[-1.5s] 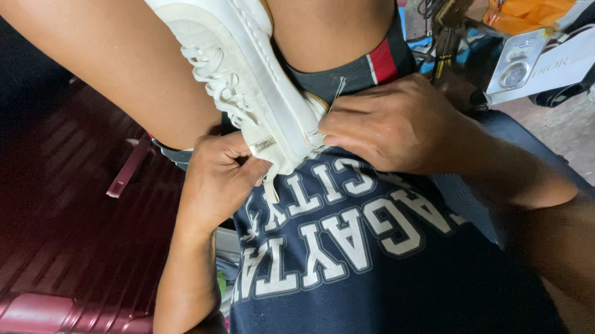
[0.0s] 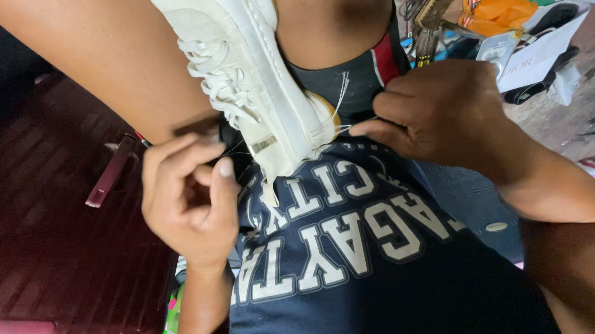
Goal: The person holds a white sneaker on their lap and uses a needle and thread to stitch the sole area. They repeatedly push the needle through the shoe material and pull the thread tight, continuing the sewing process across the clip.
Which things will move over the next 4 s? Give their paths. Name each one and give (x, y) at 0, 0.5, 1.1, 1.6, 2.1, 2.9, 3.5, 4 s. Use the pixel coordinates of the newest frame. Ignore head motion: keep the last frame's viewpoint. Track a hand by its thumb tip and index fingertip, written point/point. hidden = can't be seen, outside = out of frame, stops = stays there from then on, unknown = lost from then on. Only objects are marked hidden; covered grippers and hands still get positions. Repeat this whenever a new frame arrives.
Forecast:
white sneaker: (253, 82) (244, 59) (254, 65) (259, 62) (261, 64) (261, 69) stops
stitching awl with yellowish handle: hidden hidden (376, 147) (331, 141) (386, 136) (341, 111) (344, 131) (347, 146)
white sewing thread: (338, 109) (343, 106) (323, 143) (333, 167) (332, 148) (323, 161) (329, 155) (330, 155)
left hand: (241, 159)/(230, 147) (315, 148)/(308, 144) (329, 163)/(320, 98) (332, 166)/(313, 108) (319, 154)/(296, 98) (330, 172)/(301, 123) (334, 164)/(305, 104) (327, 159)/(313, 113)
right hand: (357, 140)/(408, 127) (345, 175)/(352, 137) (347, 149)/(350, 144) (321, 149)/(306, 131) (341, 149)/(349, 147) (316, 107)/(319, 110) (373, 127)/(363, 113) (335, 188)/(324, 118)

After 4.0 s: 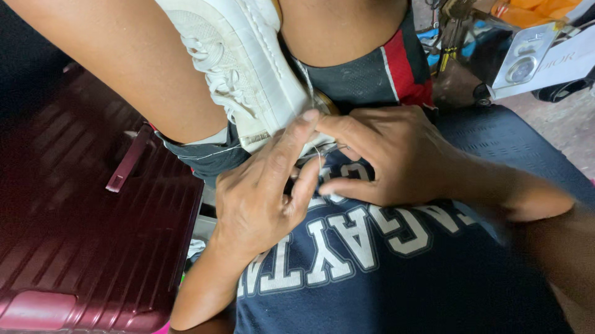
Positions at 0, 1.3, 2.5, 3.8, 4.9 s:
white sneaker: (246, 70) (254, 84) (257, 81) (258, 84) (250, 82)
stitching awl with yellowish handle: (340, 146) (338, 136) hidden (342, 138) (369, 133)
white sewing thread: (320, 156) (297, 138) hidden (305, 150) (323, 144)
left hand: (319, 159)/(300, 114) (169, 175)/(168, 187) (257, 152)/(240, 158) (252, 150)/(235, 175) (266, 162)/(242, 156)
right hand: (330, 188)/(316, 117) (300, 156)/(306, 115) (307, 152)/(301, 132) (318, 151)/(322, 142) (335, 147)/(352, 143)

